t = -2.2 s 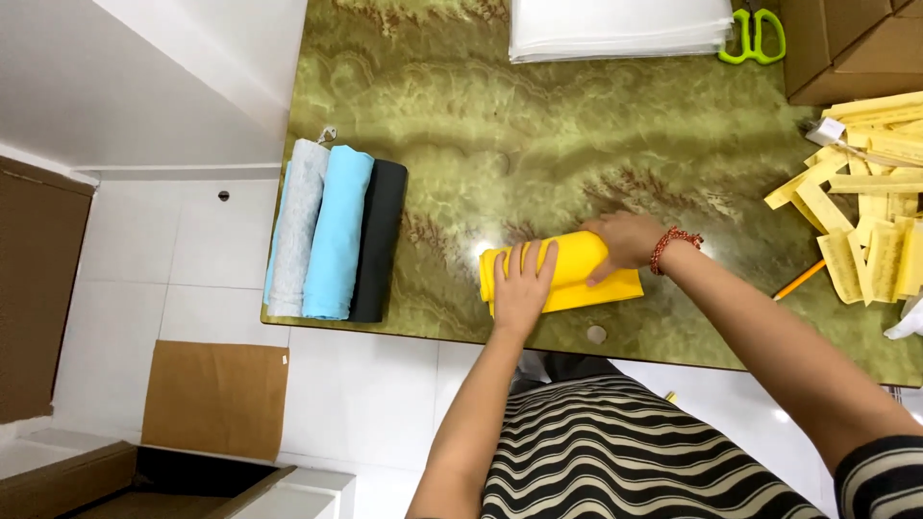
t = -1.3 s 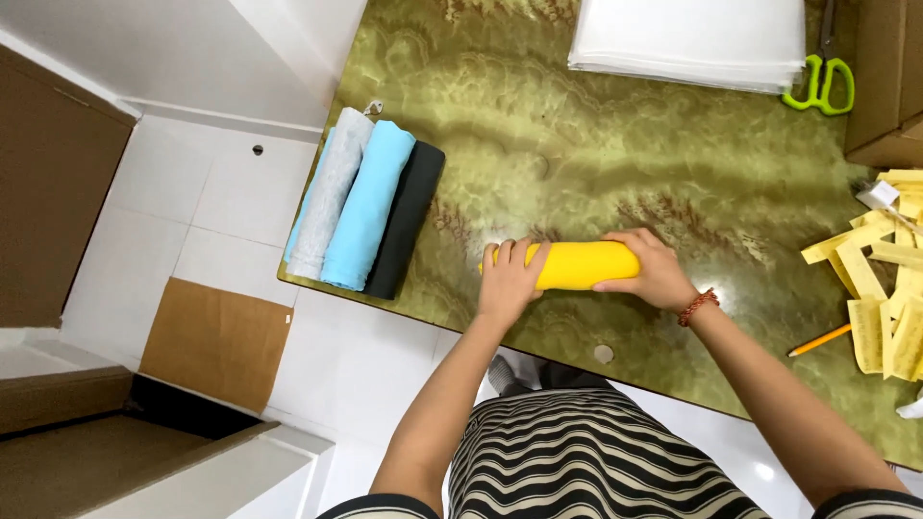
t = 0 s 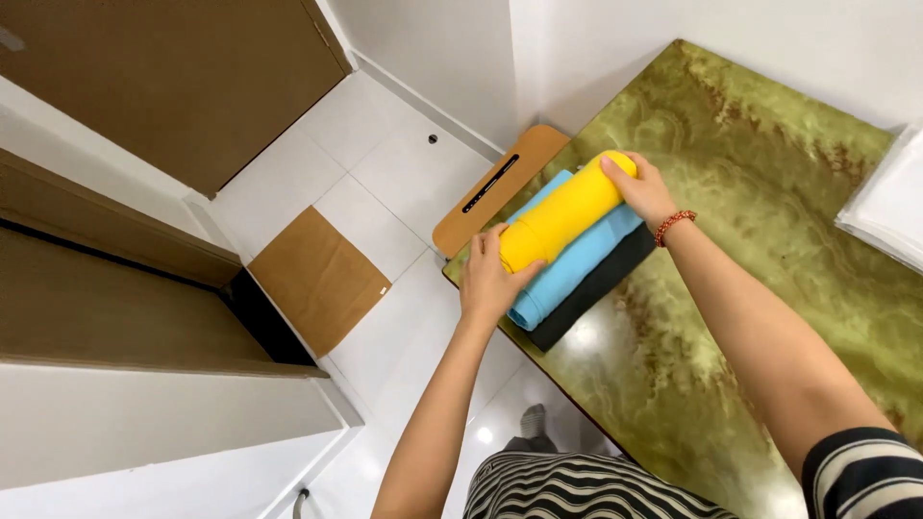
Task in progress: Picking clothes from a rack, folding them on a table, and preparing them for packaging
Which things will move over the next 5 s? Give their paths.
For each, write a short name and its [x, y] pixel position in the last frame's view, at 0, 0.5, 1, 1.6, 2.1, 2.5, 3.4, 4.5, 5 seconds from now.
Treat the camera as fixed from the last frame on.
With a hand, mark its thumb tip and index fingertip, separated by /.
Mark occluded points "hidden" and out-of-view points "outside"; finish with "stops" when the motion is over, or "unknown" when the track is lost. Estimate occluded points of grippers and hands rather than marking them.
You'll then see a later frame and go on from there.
left hand: [543, 264]/[504, 227] [533, 224]/[514, 217] [581, 230]/[578, 211] [544, 206]/[541, 192] [689, 350]/[701, 320] [780, 492]/[808, 443] outside outside unknown
right hand: [593, 159]/[606, 154] [629, 156]/[627, 162] [732, 244]/[746, 233] [715, 293]/[731, 278] [764, 324]/[772, 309] [888, 498]/[894, 478] outside outside unknown

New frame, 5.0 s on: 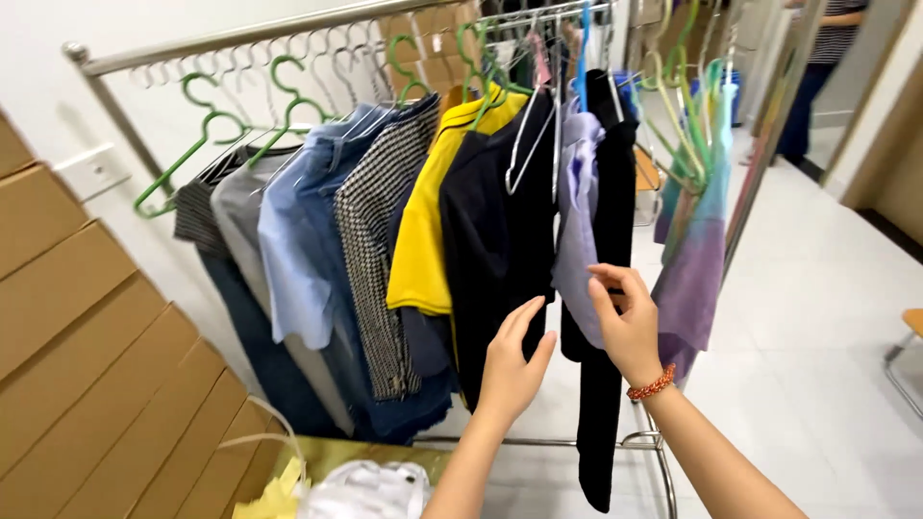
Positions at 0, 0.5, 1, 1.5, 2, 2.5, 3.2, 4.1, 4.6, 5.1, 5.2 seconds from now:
black drawstring pants: [606, 252] [606, 252] [588, 220] [582, 235] [564, 295] [543, 350] outside outside outside outside outside
thin metal wire hanger: [613, 89] [613, 89] [599, 91] [587, 116] [622, 108] hidden hidden hidden hidden hidden hidden
left hand: [552, 329]/[543, 295] [631, 170]/[607, 128] [612, 194]/[589, 165] [578, 209]/[565, 207] [546, 204]/[542, 201] [538, 226]/[531, 223] [340, 514]/[317, 497] outside outside outside outside
right hand: [593, 280]/[589, 268] [641, 144]/[639, 123] [587, 143]/[577, 136] [578, 133]/[566, 127] [660, 37]/[629, 33] [594, 169]/[598, 142] [296, 517]/[266, 512] outside outside outside outside/[316, 515]

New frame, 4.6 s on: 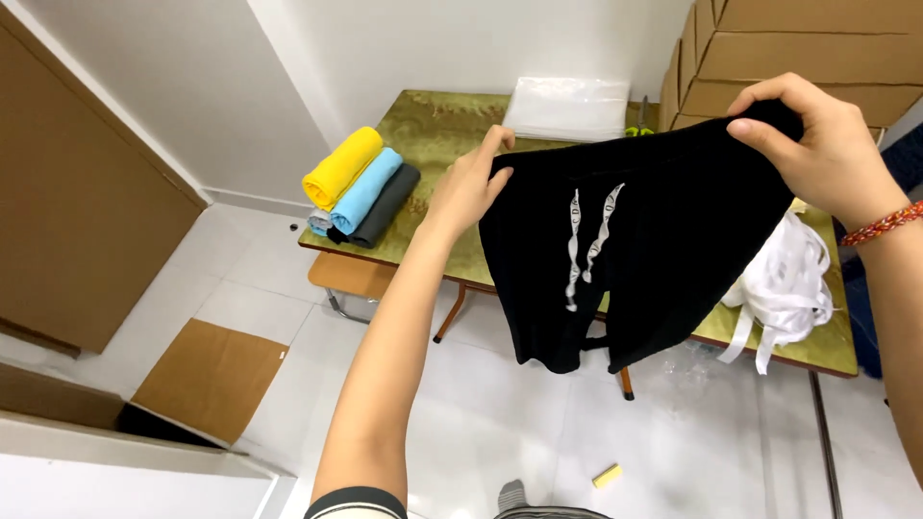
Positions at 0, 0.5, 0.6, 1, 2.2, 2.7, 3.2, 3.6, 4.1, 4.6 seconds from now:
black drawstring pants: [635, 238] [673, 270] [678, 277] [648, 272] [680, 288] [666, 302] [596, 270] [547, 250] [563, 245] [627, 236]
left hand: [504, 172]/[506, 151] [555, 176]/[561, 174] [562, 179]/[563, 176] [545, 177]/[544, 171] [576, 216]/[578, 215] [614, 213]/[638, 199] [591, 162]/[575, 152] [521, 131]/[508, 127] [543, 135]/[543, 129] [596, 188]/[595, 156]
right hand: [737, 128]/[739, 113] [767, 200]/[803, 163] [778, 196]/[823, 180] [777, 173]/[827, 178] [848, 212]/[868, 225] [743, 212]/[724, 207] [602, 151]/[604, 133] [536, 140]/[529, 113] [580, 117]/[582, 93] [675, 109]/[672, 96]

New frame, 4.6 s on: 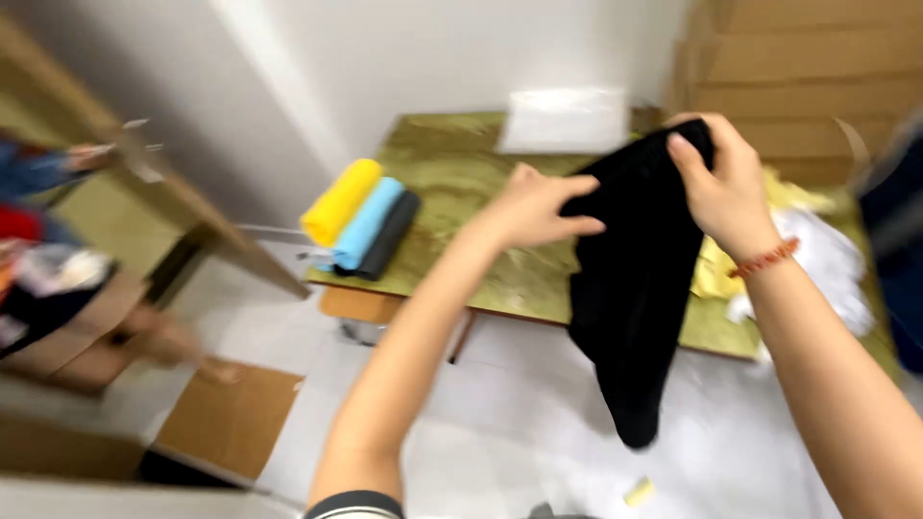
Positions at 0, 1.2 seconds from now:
black drawstring pants: [637, 274] outside
left hand: [600, 227]/[596, 190] outside
right hand: [677, 138]/[673, 125] outside

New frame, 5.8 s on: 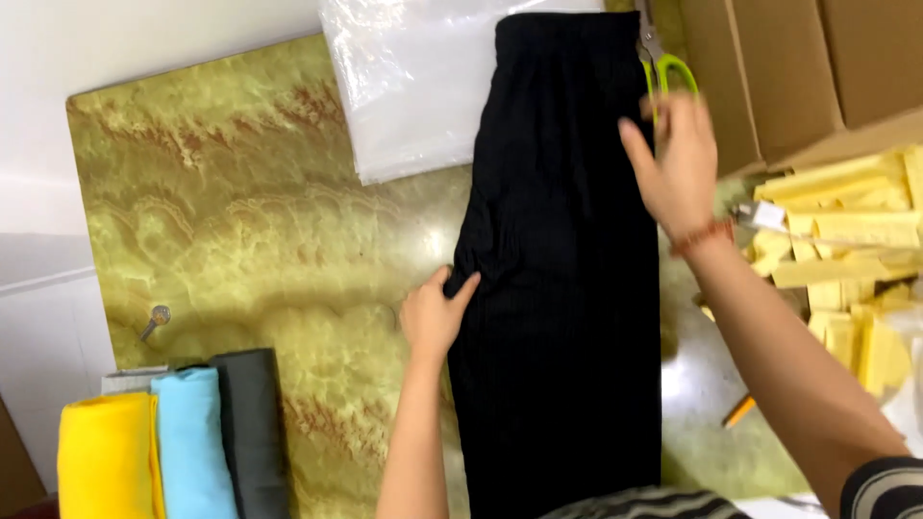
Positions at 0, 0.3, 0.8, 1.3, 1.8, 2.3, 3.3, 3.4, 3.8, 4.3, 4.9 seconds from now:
black drawstring pants: [562, 281] [560, 295] [563, 297] [560, 299] [570, 297] [574, 301] [587, 271] [587, 268] [582, 277] [579, 287] [575, 314]
left hand: [478, 276]/[451, 298] [458, 257]/[456, 264] [463, 286]/[442, 277] [470, 278]/[452, 272] [475, 283]/[456, 268] [475, 287]/[458, 274] [529, 270]/[501, 241] [533, 268]/[502, 231] [534, 263]/[512, 239] [544, 261]/[511, 238] [551, 252]/[506, 200]
right hand: [629, 127]/[647, 115] [620, 290]/[639, 289] [638, 288]/[643, 289] [630, 299]/[643, 301] [663, 294]/[675, 292] [607, 313]/[613, 267] [580, 21]/outside [574, 40]/[571, 2] [568, 64]/[568, 51] [554, 85]/[565, 44] [547, 169]/[549, 143]

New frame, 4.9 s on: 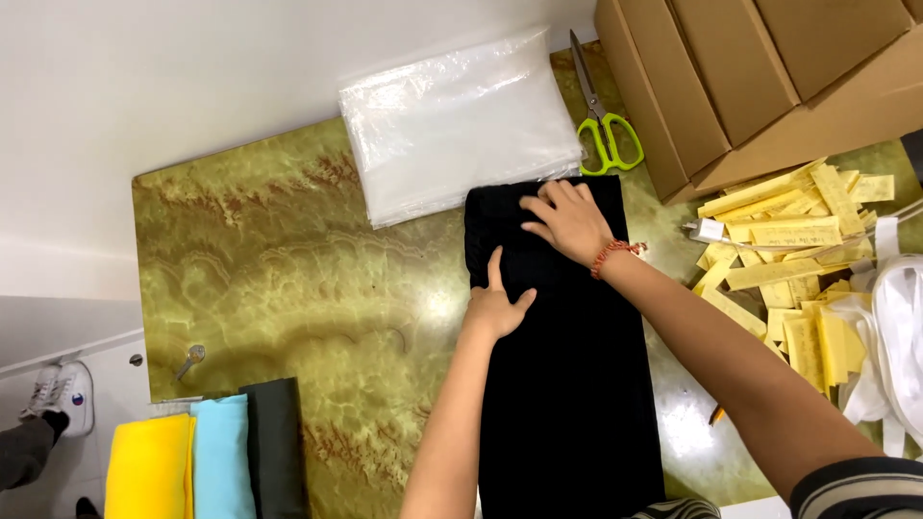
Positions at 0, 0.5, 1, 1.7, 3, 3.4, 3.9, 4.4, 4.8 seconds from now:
black drawstring pants: [562, 346] [565, 358] [568, 384] [568, 387] [576, 417] [575, 417] [570, 448] [571, 447] [556, 423]
left hand: [534, 291]/[493, 250] [524, 291]/[495, 273] [475, 246]/[497, 274] [512, 255]/[483, 272] [525, 324]/[517, 296] [521, 348]/[518, 287] [512, 369]/[534, 345] [544, 399]/[539, 371] [511, 366]/[509, 310]
right hand: [526, 223]/[525, 202] [536, 229]/[543, 188] [555, 283]/[533, 256] [565, 266]/[569, 228] [589, 320]/[571, 314] [578, 339]/[584, 291] [596, 387]/[587, 350] [579, 375]/[586, 321] [569, 349]/[564, 318]

